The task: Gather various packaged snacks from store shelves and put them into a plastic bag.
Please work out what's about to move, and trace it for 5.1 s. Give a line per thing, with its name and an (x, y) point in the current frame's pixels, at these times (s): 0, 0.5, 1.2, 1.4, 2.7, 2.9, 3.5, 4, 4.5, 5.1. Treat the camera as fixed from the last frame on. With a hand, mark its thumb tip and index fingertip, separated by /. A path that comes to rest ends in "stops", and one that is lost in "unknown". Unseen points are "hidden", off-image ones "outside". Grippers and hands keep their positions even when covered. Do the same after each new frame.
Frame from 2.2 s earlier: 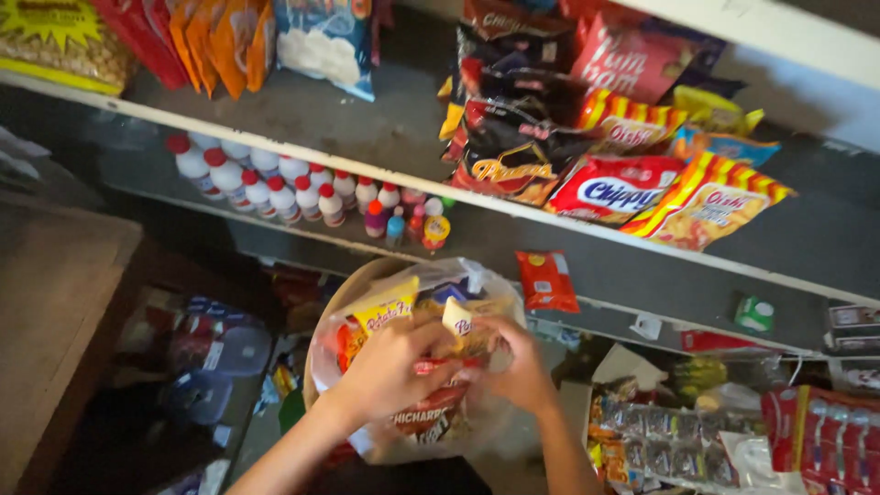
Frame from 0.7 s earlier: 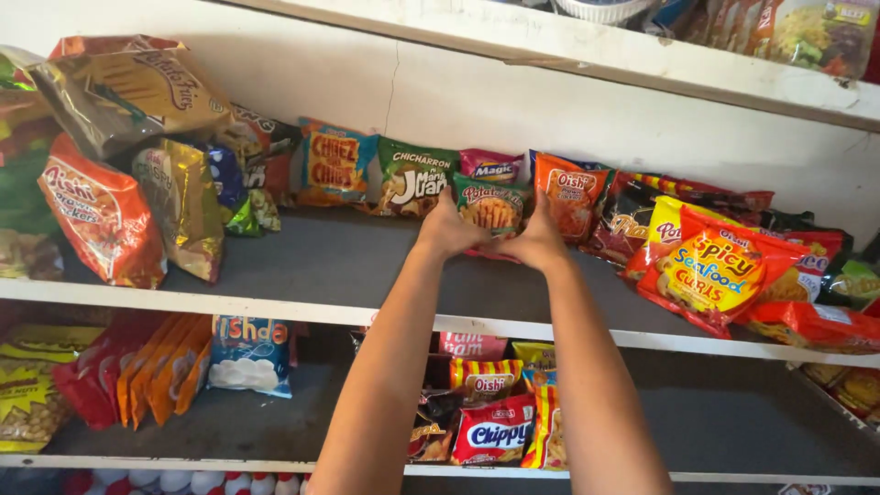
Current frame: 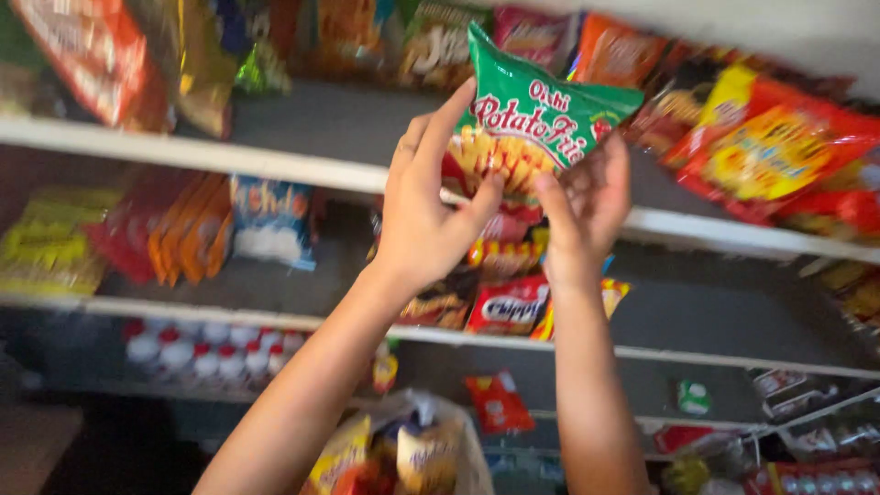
green Potato Fries packet: (529, 138) (376, 469) outside outside (375, 53) (378, 47) (363, 47) (367, 21) (376, 22) (367, 44)
left hand: (487, 180)/(459, 87) outside/(334, 453) outside outside (366, 75)/(321, 3) (377, 72)/(331, 8) (362, 83)/(315, 17) (373, 78)/(352, 33) (369, 59)/(357, 18) (364, 71)/(352, 26)
right hand: (536, 178)/(601, 120) (398, 482)/(401, 441) outside/(396, 476) outside/(394, 481) (394, 91)/(423, 25) (382, 97)/(417, 34) (388, 97)/(410, 38) (387, 105)/(393, 46) (385, 88)/(384, 44) (357, 108)/(362, 71)

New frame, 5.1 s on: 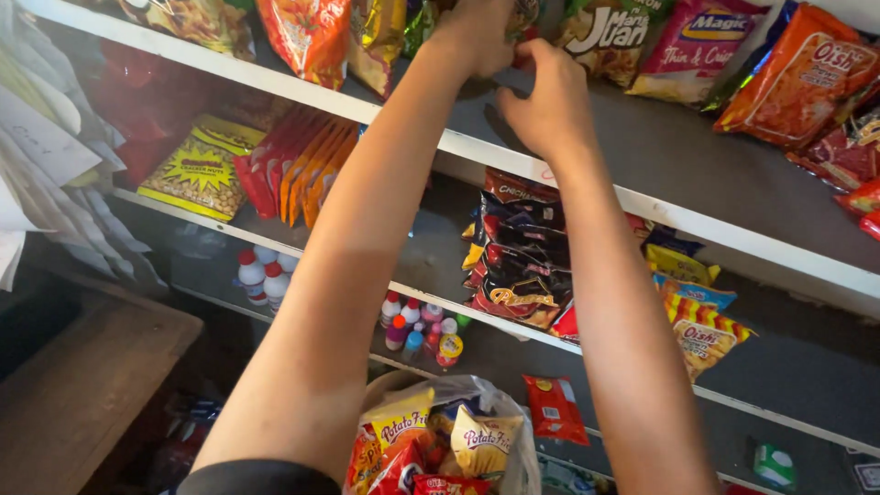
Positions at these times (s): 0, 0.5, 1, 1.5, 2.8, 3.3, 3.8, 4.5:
small red snack packet with white and blue label: (399, 469) (399, 469) (398, 453) (387, 418) (514, 83) (517, 64) hidden hidden
cream Potato Fries packet: (484, 443) (484, 443) (484, 443) (484, 443) (484, 443) (484, 443) (484, 443) (453, 445)
left hand: (510, 51)/outside (490, 166)/(482, 152) (390, 457)/(375, 442) (365, 447)/(358, 426) (483, 98)/(479, 89) (485, 66)/(479, 53) unknown
right hand: (499, 91)/(517, 52) (515, 203)/(525, 193) (406, 449)/(412, 427) (421, 445)/(431, 408) unknown

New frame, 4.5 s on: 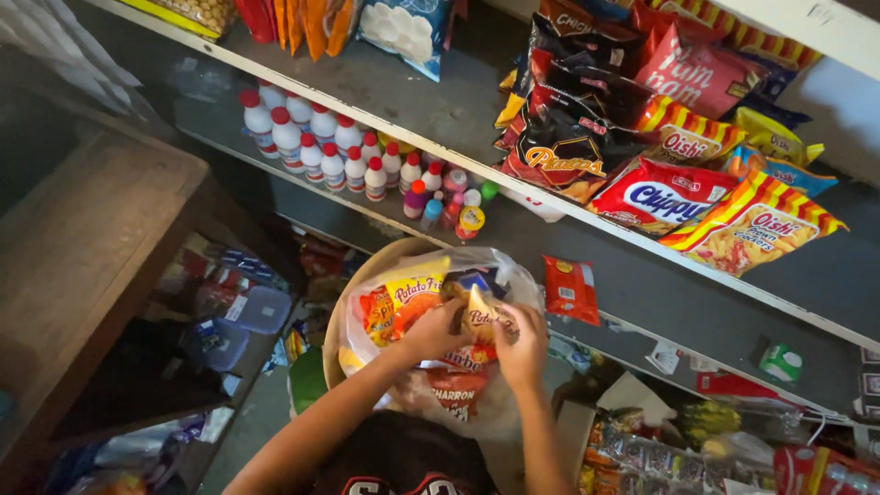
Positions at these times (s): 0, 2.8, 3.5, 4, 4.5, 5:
yellow and orange Potato Fries packet: (415, 294) (415, 294) (442, 289) (455, 289) (564, 86) outside
left hand: (473, 339)/(465, 302) outside (436, 324)/(421, 312) (410, 262)/(411, 254) (472, 133)/(466, 32) outside

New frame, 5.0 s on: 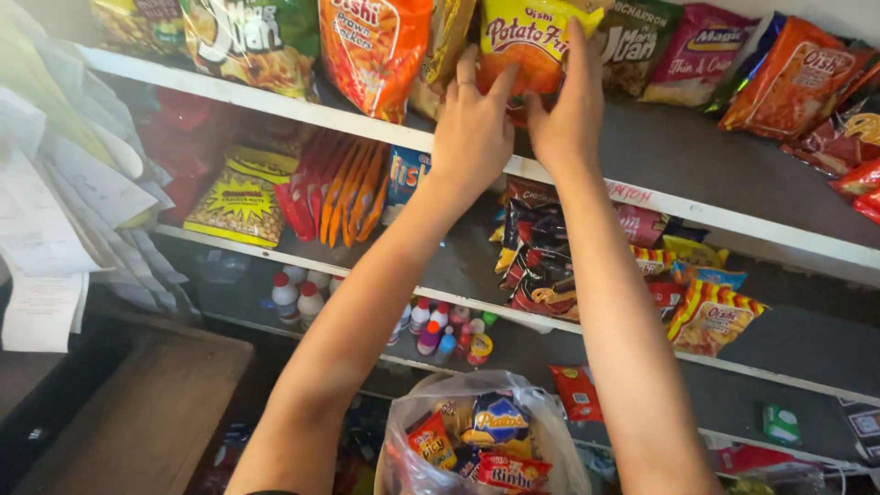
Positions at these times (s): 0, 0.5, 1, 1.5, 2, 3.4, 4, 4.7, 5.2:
yellow and orange Potato Fries packet: (531, 44) (524, 50) (492, 113) (492, 113) (492, 113) (492, 113) hidden hidden hidden
yellow Pillows crackers packet: outside outside outside outside outside (511, 233) (517, 73) hidden hidden
dark blue Piattos packet: (498, 421) (498, 421) (498, 421) (498, 421) (498, 421) (498, 421) (498, 421) (498, 421) (469, 410)
left hand: (502, 119)/(512, 57) (511, 119)/(509, 73) (466, 287)/(465, 276) outside/(435, 492) outside (480, 260)/(459, 220) (481, 98)/(480, 44) (478, 314)/(474, 302) (450, 441)/(447, 413)
right hand: (535, 85)/(584, 18) (524, 84)/(572, 17) (510, 255)/(519, 243) outside/(458, 475) outside/(430, 487) (517, 270)/(558, 230) (536, 100)/(570, 46) (499, 310)/(503, 297) (460, 432)/(477, 387)

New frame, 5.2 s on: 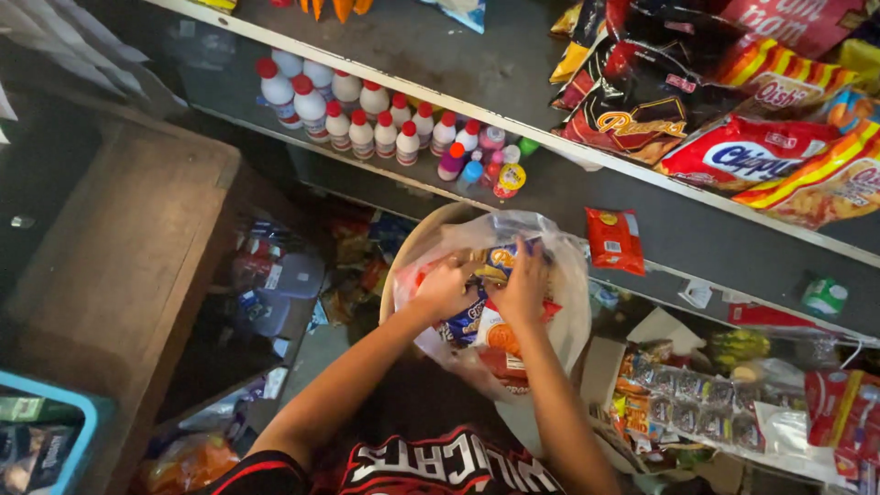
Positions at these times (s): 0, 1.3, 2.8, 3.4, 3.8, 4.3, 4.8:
dark blue Piattos packet: (503, 261) outside outside hidden hidden hidden hidden
red and white Rinbee packet: (503, 330) (503, 330) (503, 330) (503, 330) (518, 298) (506, 293) (525, 259)
blue Oishi Crispy Patata packet: (463, 322) (463, 322) (463, 322) (463, 322) (480, 305) (478, 311) (476, 317)
left hand: (475, 288)/(477, 259) outside outside (506, 293)/(507, 292) (462, 326)/(470, 306) (490, 319)/(495, 279) (503, 282)/(495, 230)
right hand: (488, 281)/(519, 240) outside outside (482, 330)/(493, 297) (498, 322)/(536, 278) (490, 296)/(533, 263) (535, 276)/(576, 240)

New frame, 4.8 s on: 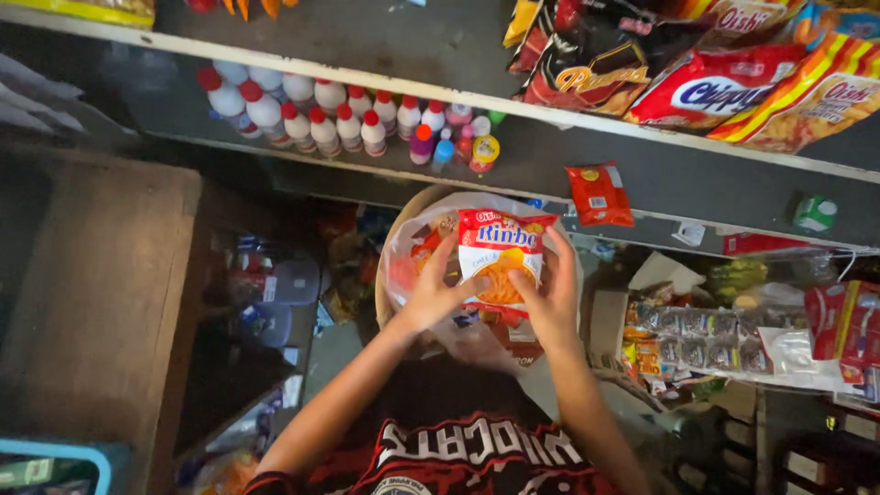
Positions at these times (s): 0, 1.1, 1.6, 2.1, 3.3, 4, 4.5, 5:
red and white Rinbee packet: (500, 257) outside outside hidden hidden hidden hidden hidden
small Spicy Seafood Curls packet: (424, 252) (424, 252) (424, 252) (424, 252) (464, 292) outside outside hidden
left hand: (485, 283)/(468, 234) outside outside (546, 156)/(540, 147) (444, 314)/(424, 278) outside unknown
right hand: (513, 272)/(546, 228) outside outside (592, 194)/(601, 185) (482, 315)/(509, 280) outside outside unknown

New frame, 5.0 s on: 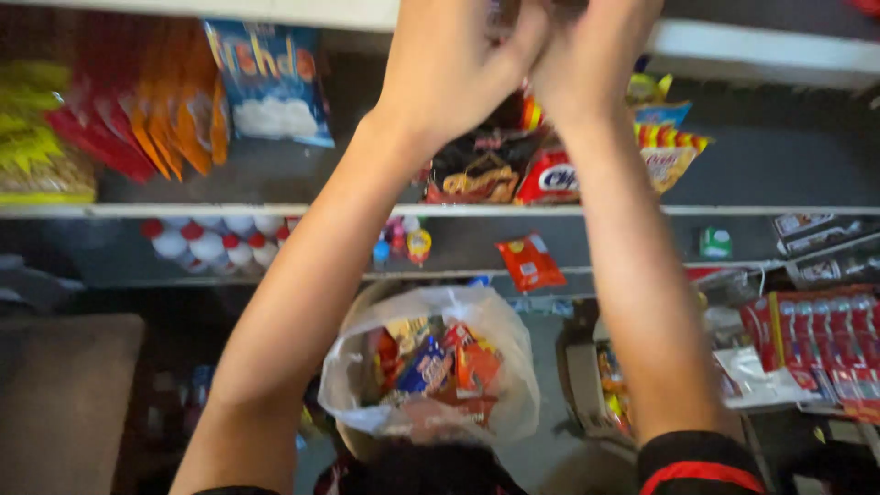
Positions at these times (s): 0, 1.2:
blue Oishi Crispy Patata packet: (425, 367) (412, 334)

